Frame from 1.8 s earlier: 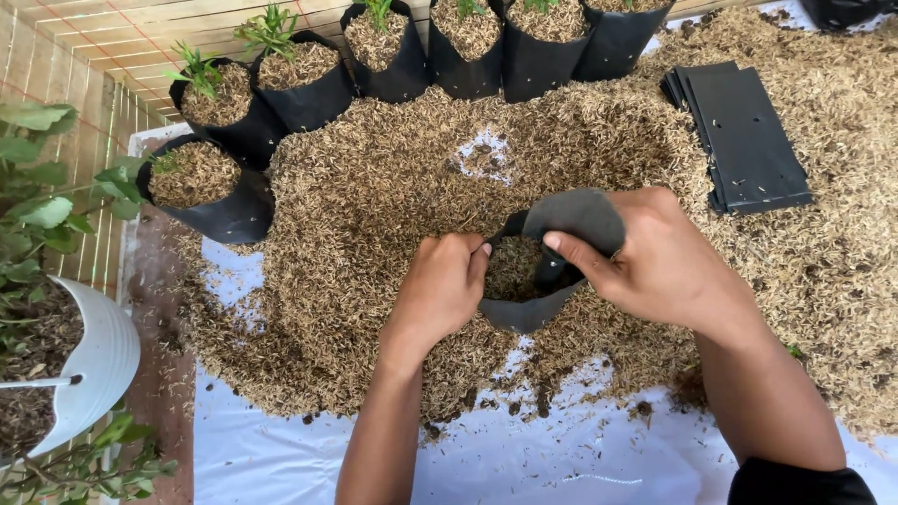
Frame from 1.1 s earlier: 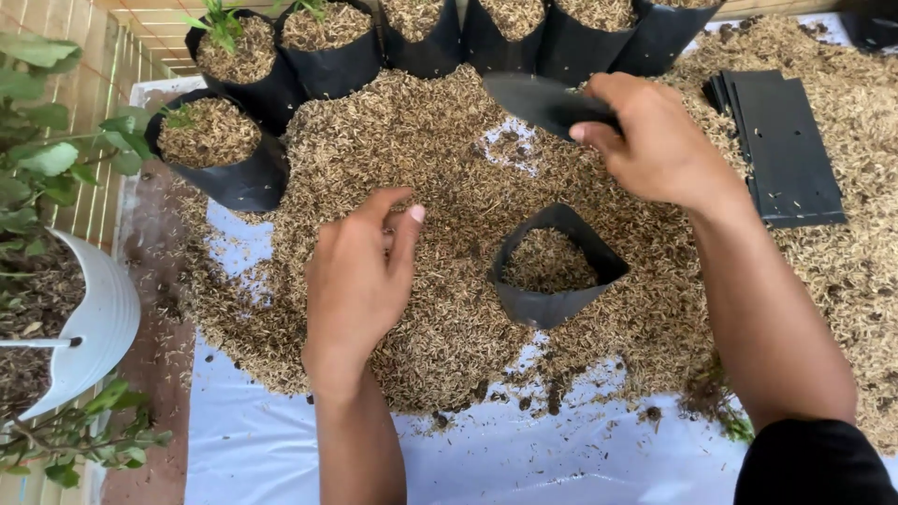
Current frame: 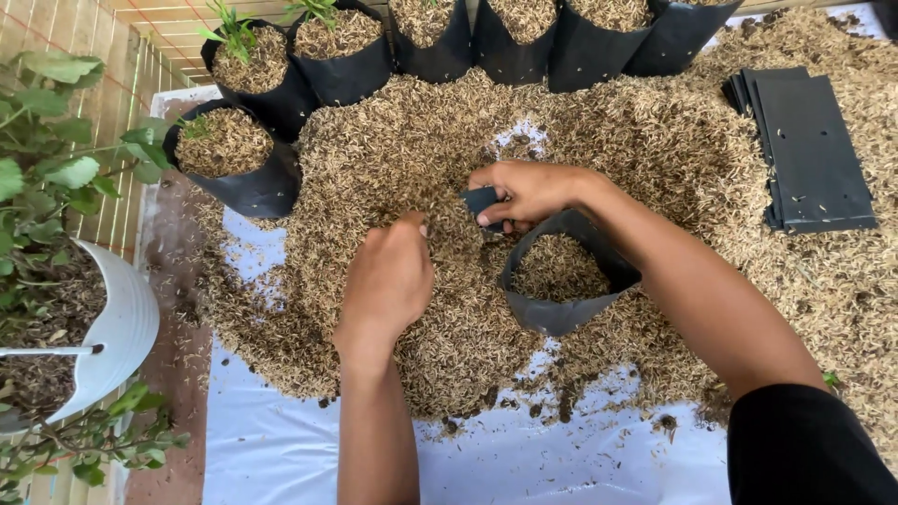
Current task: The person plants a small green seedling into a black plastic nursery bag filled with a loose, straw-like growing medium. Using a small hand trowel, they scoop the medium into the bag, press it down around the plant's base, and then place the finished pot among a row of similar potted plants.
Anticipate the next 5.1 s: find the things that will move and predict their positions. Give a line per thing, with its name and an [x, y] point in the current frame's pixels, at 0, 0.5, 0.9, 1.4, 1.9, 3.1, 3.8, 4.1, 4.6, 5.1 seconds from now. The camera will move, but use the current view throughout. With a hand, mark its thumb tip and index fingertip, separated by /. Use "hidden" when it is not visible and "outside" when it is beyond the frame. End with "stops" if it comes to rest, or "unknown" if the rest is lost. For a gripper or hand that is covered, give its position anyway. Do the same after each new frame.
small dark hand trowel: [484, 206] [596, 189] [584, 227] [534, 139] [466, 155] [593, 159] [620, 226] [607, 222] [647, 181] [674, 214]
left hand: [413, 260]/[428, 236] [467, 221]/[471, 196] [486, 235]/[492, 215] [401, 168]/[412, 132] [403, 198]/[408, 170] [506, 185]/[516, 150] [529, 231]/[534, 213] [521, 243]/[524, 225] [531, 242]/[535, 260] [536, 239]/[539, 256]
right hand: [483, 220]/[476, 209] [616, 205]/[639, 196] [627, 242]/[632, 219] [569, 146]/[569, 134] [482, 169]/[476, 143] [611, 172]/[595, 139] [623, 236]/[623, 201] [666, 228]/[670, 207] [602, 223]/[602, 213] [624, 228]/[628, 224]

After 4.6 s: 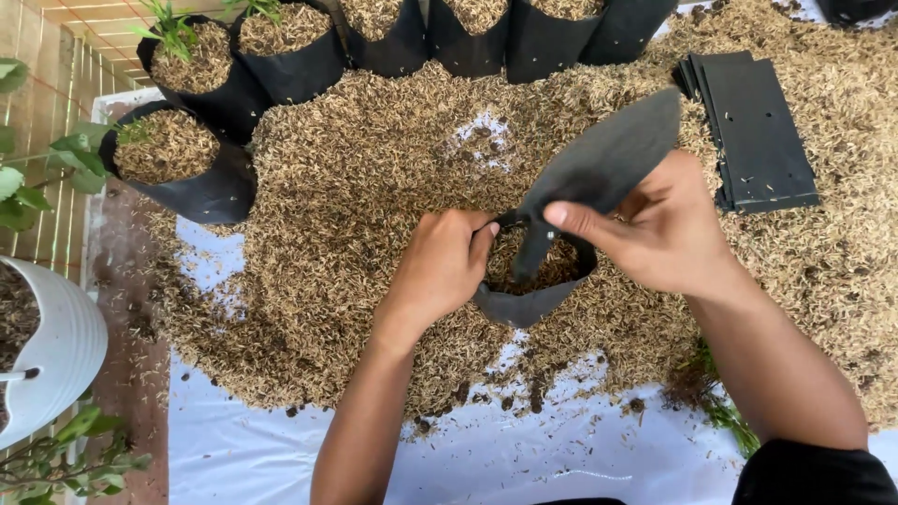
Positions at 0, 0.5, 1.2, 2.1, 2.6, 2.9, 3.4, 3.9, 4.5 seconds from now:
small dark hand trowel: [592, 174] [621, 206] [541, 222] [602, 203] [518, 236] [535, 239] [558, 251] [586, 226] [569, 217]
left hand: [490, 240]/[496, 258] [495, 237]/[500, 253] [492, 242]/[505, 224] [488, 252]/[483, 258] [476, 255]/[477, 254] [477, 252]/[480, 244] [505, 232]/[510, 245] [529, 223]/[547, 214] [486, 250]/[482, 260]
right hand: [552, 218]/[551, 208] [573, 222]/[577, 218] [521, 232]/[510, 211] [571, 214]/[566, 186] [499, 245]/[491, 222] [514, 251]/[504, 232] [534, 272]/[520, 243] [567, 234]/[567, 201] [547, 230]/[541, 195]

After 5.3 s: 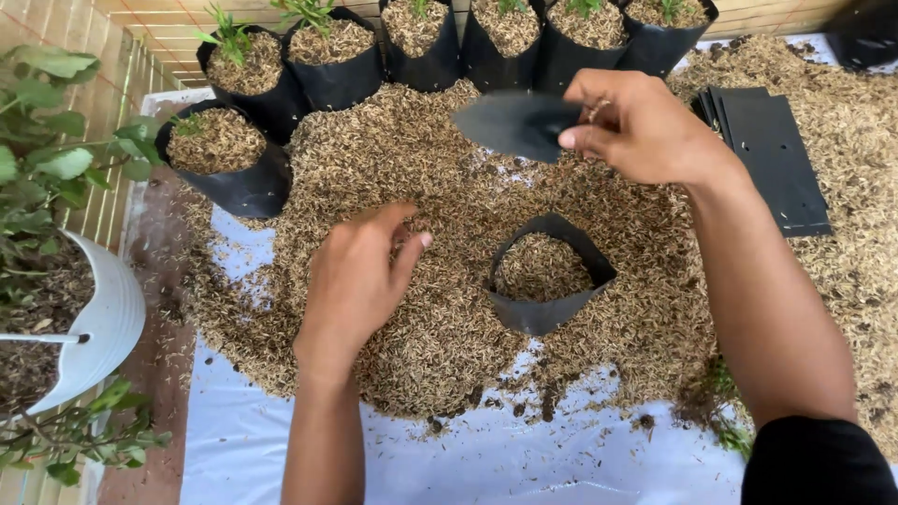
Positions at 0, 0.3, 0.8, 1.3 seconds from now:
small dark hand trowel: [522, 125] [547, 188] [499, 214] [516, 188]
left hand: [422, 239]/[415, 206] [504, 382]/[463, 269] [471, 303]/[448, 213] [496, 235]/[473, 153]
right hand: [567, 140]/[571, 133] [578, 180]/[576, 181] [510, 229]/[505, 222] [530, 188]/[535, 186]

